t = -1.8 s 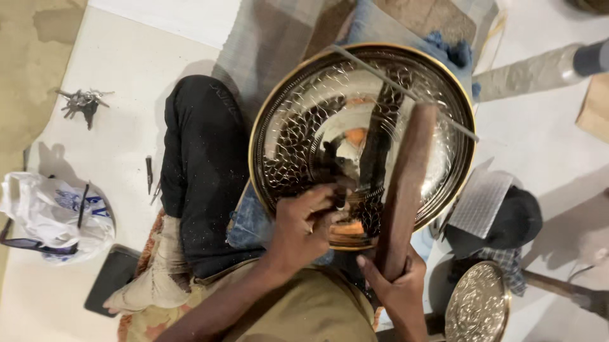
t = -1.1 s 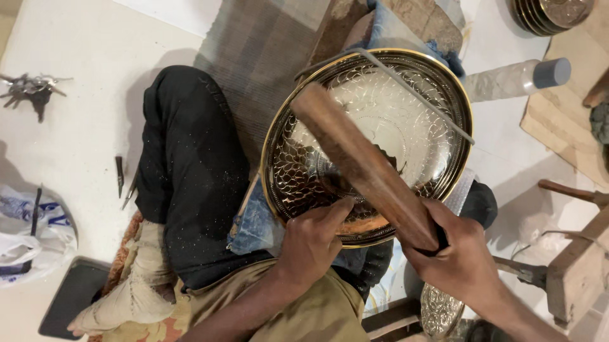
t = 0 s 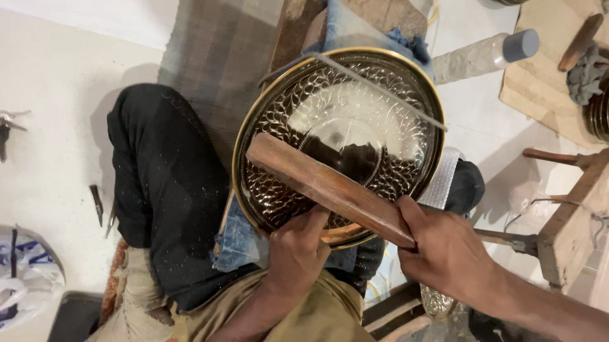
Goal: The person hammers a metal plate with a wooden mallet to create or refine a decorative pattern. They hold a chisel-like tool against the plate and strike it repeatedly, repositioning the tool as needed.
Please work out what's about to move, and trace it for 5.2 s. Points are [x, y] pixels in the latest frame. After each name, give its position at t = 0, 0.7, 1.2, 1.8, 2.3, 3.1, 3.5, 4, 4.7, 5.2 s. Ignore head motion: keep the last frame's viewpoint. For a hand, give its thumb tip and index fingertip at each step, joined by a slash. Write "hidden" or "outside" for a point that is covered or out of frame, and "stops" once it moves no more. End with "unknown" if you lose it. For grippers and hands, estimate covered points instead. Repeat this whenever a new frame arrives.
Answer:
wooden mallet stick: [333, 190] [339, 187] [334, 195] [332, 193] [358, 162] [338, 178] [329, 194] [347, 178] [394, 208] [330, 164]
small metal chisel: hidden hidden hidden hidden [325, 206] [328, 204] [320, 204] [310, 204] [287, 195] [280, 198]
left hand: [317, 236]/[326, 197] [310, 230]/[324, 199] [309, 233]/[322, 200] [309, 235]/[322, 199] [311, 234]/[323, 204] [309, 226]/[325, 200] [314, 228]/[330, 198] [301, 222]/[308, 217] [278, 211]/[297, 190] [255, 224]/[274, 196]
right hand: [412, 250]/[404, 221] [415, 250]/[404, 225] [414, 255]/[406, 222] [411, 258]/[406, 225] [407, 243]/[411, 218] [388, 249]/[386, 218] [404, 248]/[398, 214] [389, 248]/[396, 223] [333, 261]/[345, 252] [339, 239]/[350, 219]

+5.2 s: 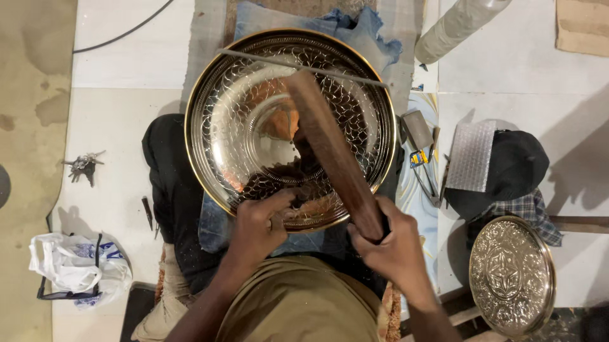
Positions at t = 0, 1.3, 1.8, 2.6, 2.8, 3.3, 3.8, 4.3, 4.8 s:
wooden mallet stick: [335, 157] [335, 127] [307, 183] [341, 141] [312, 179] [309, 160] [357, 142] [371, 151] [407, 153]
small metal chisel: [295, 197] [297, 203] [292, 205] [302, 211] [300, 210] [297, 213] [320, 205] [340, 195] [342, 195]
left hand: [274, 223]/[289, 195] [274, 226]/[294, 198] [271, 228]/[293, 200] [282, 220]/[305, 202] [282, 217]/[298, 200] [280, 221]/[296, 202] [293, 231]/[309, 202] [304, 227]/[328, 194] [306, 220]/[331, 192]
right hand: [353, 232]/[365, 211] [357, 217]/[369, 188] [366, 239]/[368, 213] [365, 228]/[378, 203] [387, 240]/[379, 213] [380, 235]/[382, 208] [388, 219]/[394, 195] [419, 231]/[416, 225] [424, 236]/[430, 230]

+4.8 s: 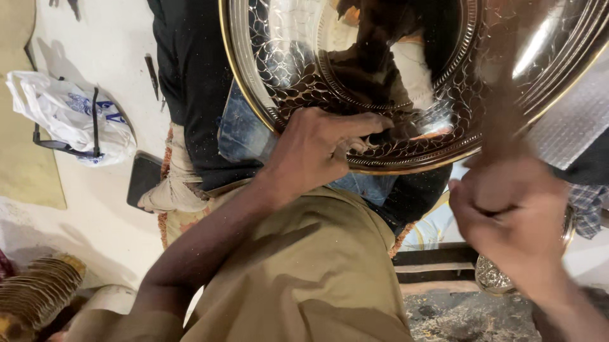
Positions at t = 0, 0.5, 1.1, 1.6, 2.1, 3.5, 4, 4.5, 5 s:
wooden mallet stick: [502, 95] [560, 114] [572, 113] [514, 72] [527, 94] [576, 127] [434, 92] [447, 96] [461, 93]
small metal chisel: [396, 128] [391, 123] [394, 128] [386, 123] [419, 150] [423, 132] [421, 132] stops
left hand: [341, 143]/[385, 121] [347, 141]/[379, 113] [349, 159]/[378, 115] [346, 149]/[379, 118] [359, 139]/[404, 127] [371, 129]/[407, 112] [369, 133]/[408, 116] [373, 133]/[412, 116] [370, 127]/[407, 120]
right hand: [466, 198]/[479, 197] [456, 189]/[483, 197] [437, 214]/[457, 201] [429, 199]/[451, 184] [428, 209]/[452, 192] [482, 204]/[501, 192] [488, 204]/[513, 188] [494, 215]/[522, 192] [478, 213]/[501, 188]

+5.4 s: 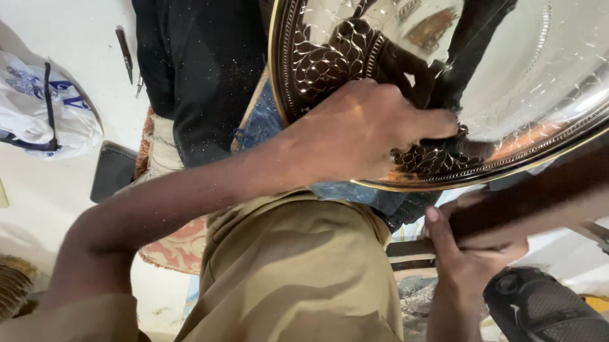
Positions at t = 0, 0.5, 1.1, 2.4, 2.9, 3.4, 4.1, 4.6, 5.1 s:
wooden mallet stick: [542, 201] [559, 196] [549, 159] [576, 160] [561, 156] [520, 159] [514, 163] [472, 174] [410, 187]
small metal chisel: [466, 146] [452, 166] [450, 163] [409, 151] [415, 148] [419, 135] [415, 136] [409, 130] [127, 40]
left hand: [391, 140]/[449, 126] [399, 131]/[447, 141] [386, 136]/[442, 137] [368, 129]/[413, 134] [365, 147]/[418, 130] [368, 111]/[419, 118] [361, 107]/[414, 116] [367, 113]/[420, 118] [146, 43]/[150, 42]
right hand: [432, 208]/[460, 206] [468, 213]/[487, 207] [466, 214]/[483, 204] [442, 201]/[447, 207] [431, 194]/[443, 204] [437, 188]/[452, 188] [433, 199]/[444, 193] [417, 190]/[418, 195] [382, 194]/[380, 194]

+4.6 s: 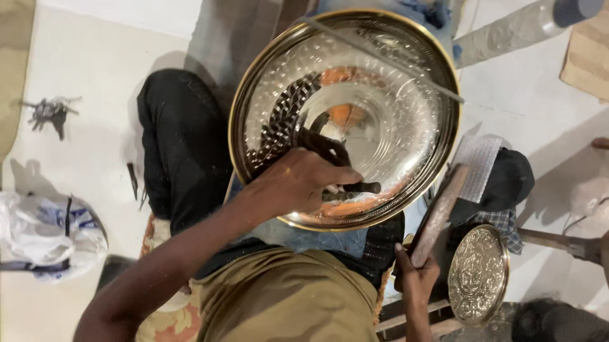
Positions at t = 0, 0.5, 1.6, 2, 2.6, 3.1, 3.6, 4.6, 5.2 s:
wooden mallet stick: [439, 217] [395, 243] [364, 243] [370, 245] [391, 239] [386, 232] [383, 230] [386, 229] [400, 234]
small metal chisel: [362, 187] [136, 167] hidden hidden hidden hidden hidden hidden [344, 153]
left hand: [328, 182]/[366, 176] [150, 166]/[153, 165] [209, 136]/[205, 131] [215, 135]/[208, 123] [173, 140]/[174, 158] [180, 277]/[157, 226] [162, 294]/[144, 240] [174, 271]/[166, 261] [333, 175]/[343, 159]
right hand: [399, 243]/[402, 248] [372, 256]/[370, 257] [346, 251]/[356, 250] [356, 248]/[365, 248] [374, 239]/[376, 235] [367, 233]/[367, 230] [363, 234]/[363, 233] [364, 246]/[363, 251] [379, 250]/[375, 258]

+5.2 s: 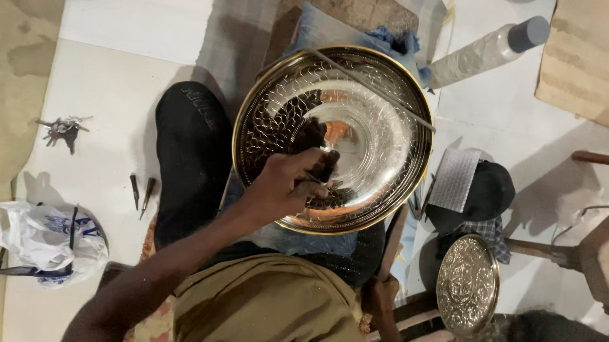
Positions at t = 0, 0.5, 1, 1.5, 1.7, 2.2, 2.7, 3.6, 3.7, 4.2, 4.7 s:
wooden mallet stick: [391, 245] [430, 231] [465, 235] [409, 216] [415, 217] [411, 229] [459, 225] [446, 212] [460, 233] [406, 242] [390, 208]
small metal chisel: [328, 164] [347, 198] [351, 212] [353, 207] [357, 209] [360, 212] [359, 212] [357, 207] [357, 206] [353, 209] [350, 206]
left hand: [319, 185]/[328, 170] [312, 197]/[353, 190] [322, 192]/[364, 202] [319, 186]/[359, 198] [324, 190]/[360, 200] [323, 188]/[360, 206] [324, 193]/[358, 199] [327, 194]/[363, 196] [328, 191]/[364, 193] [309, 185]/[355, 194] [312, 179]/[361, 190]
right hand: [371, 260]/[368, 268] [370, 257]/[383, 254] [377, 254]/[389, 253] [362, 264]/[375, 255] [363, 264]/[378, 256] [379, 255]/[391, 253] [383, 255]/[393, 254] [385, 254]/[395, 249] [385, 252]/[392, 251] [374, 255]/[386, 251] [378, 258]/[389, 257]

